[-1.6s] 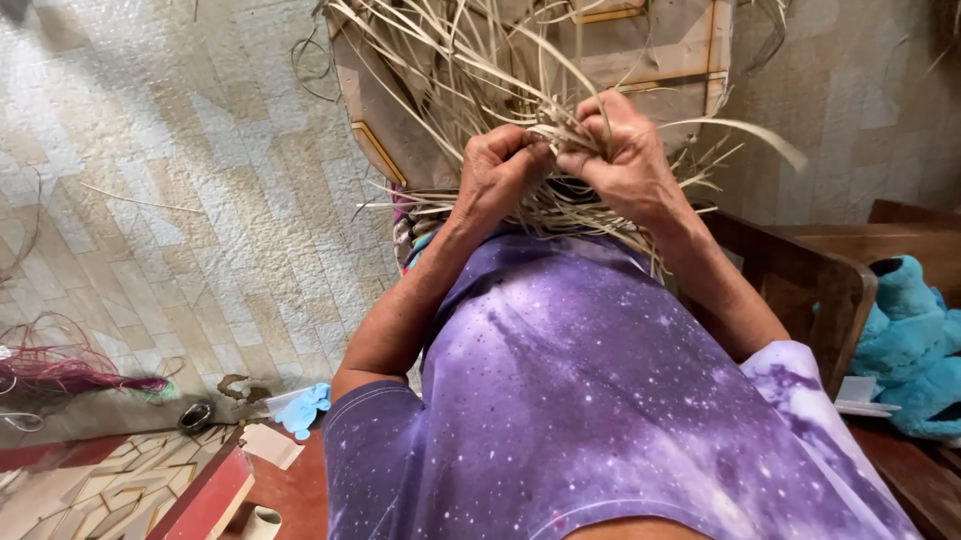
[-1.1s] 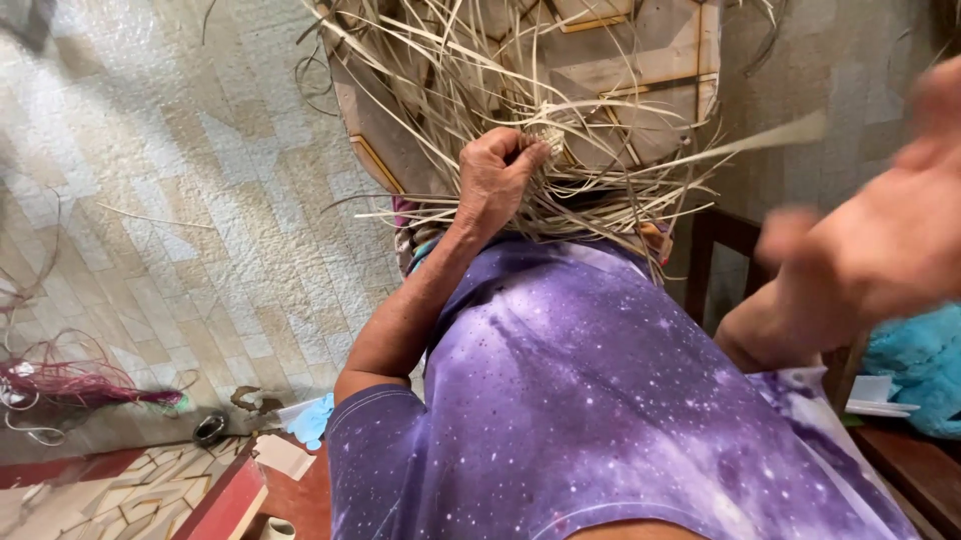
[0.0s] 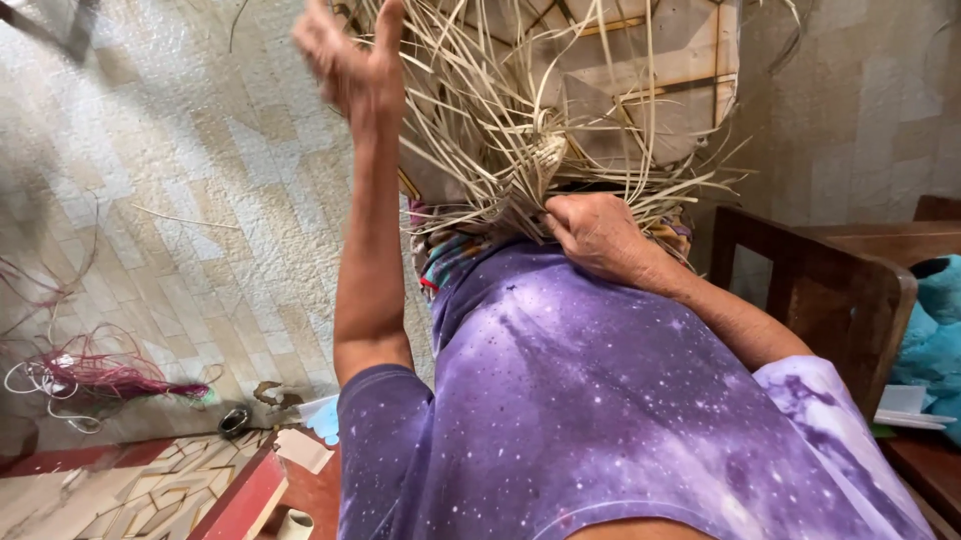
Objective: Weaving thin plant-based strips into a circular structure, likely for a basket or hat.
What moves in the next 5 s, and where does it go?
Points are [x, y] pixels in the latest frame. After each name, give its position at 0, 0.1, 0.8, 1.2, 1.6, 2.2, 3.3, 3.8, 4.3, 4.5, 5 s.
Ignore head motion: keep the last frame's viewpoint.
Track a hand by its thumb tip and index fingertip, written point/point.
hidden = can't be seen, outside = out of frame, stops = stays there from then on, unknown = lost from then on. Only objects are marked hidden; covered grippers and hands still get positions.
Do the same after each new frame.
woven straw piece with long loose strips: [538, 154] [534, 154] [557, 147] [552, 136] [538, 120] [537, 115] [540, 127] [537, 128] [533, 134] stops
left hand: [399, 9]/[330, 1] [392, 43]/[328, 32] [545, 161]/[538, 161] [544, 148]/[528, 135] [545, 133]/[529, 123] [536, 128]/[535, 132] [510, 146]/[499, 148] [501, 158]/[500, 157] [511, 157]/[494, 151] [509, 151]/[491, 158] [506, 168]/[499, 165]
right hand: [549, 218]/[568, 227] [545, 218]/[563, 226] [515, 179]/[529, 174] [543, 187]/[561, 171] [537, 135]/[526, 112] [516, 182]/[515, 179] [545, 153]/[553, 114] [542, 153]/[556, 122] [532, 154]/[550, 129] stops

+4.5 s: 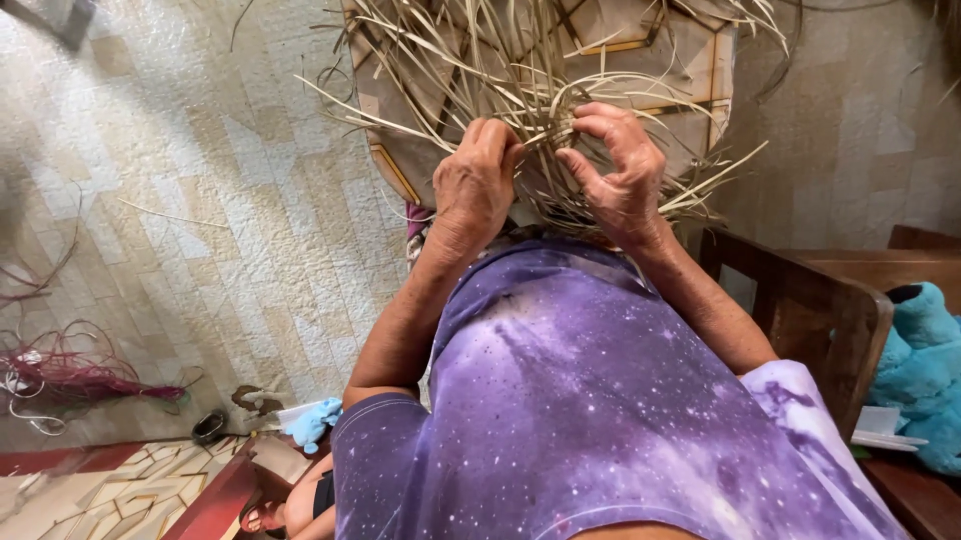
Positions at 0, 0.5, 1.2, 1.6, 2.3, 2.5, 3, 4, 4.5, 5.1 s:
woven straw piece with long loose strips: [556, 127] [552, 132] [551, 139] [552, 136] [544, 132] [550, 132] [569, 130] [584, 129] [572, 131] [575, 130]
left hand: [529, 145]/[510, 152] [524, 162]/[517, 159] [526, 160]/[524, 161] [526, 158]/[522, 147] [535, 158]/[546, 153] [540, 154]/[544, 153] [555, 155]/[557, 155] [563, 153]/[561, 155] [560, 152]/[556, 155] [564, 150]/[563, 163]
right hand: [553, 148]/[572, 124] [549, 151]/[568, 128] [548, 156]/[566, 133] [552, 146]/[570, 126] [541, 143]/[536, 138] [546, 157]/[550, 157] [559, 185]/[562, 181] [581, 184]/[581, 181] [582, 152]/[568, 123] [559, 171]/[565, 164]

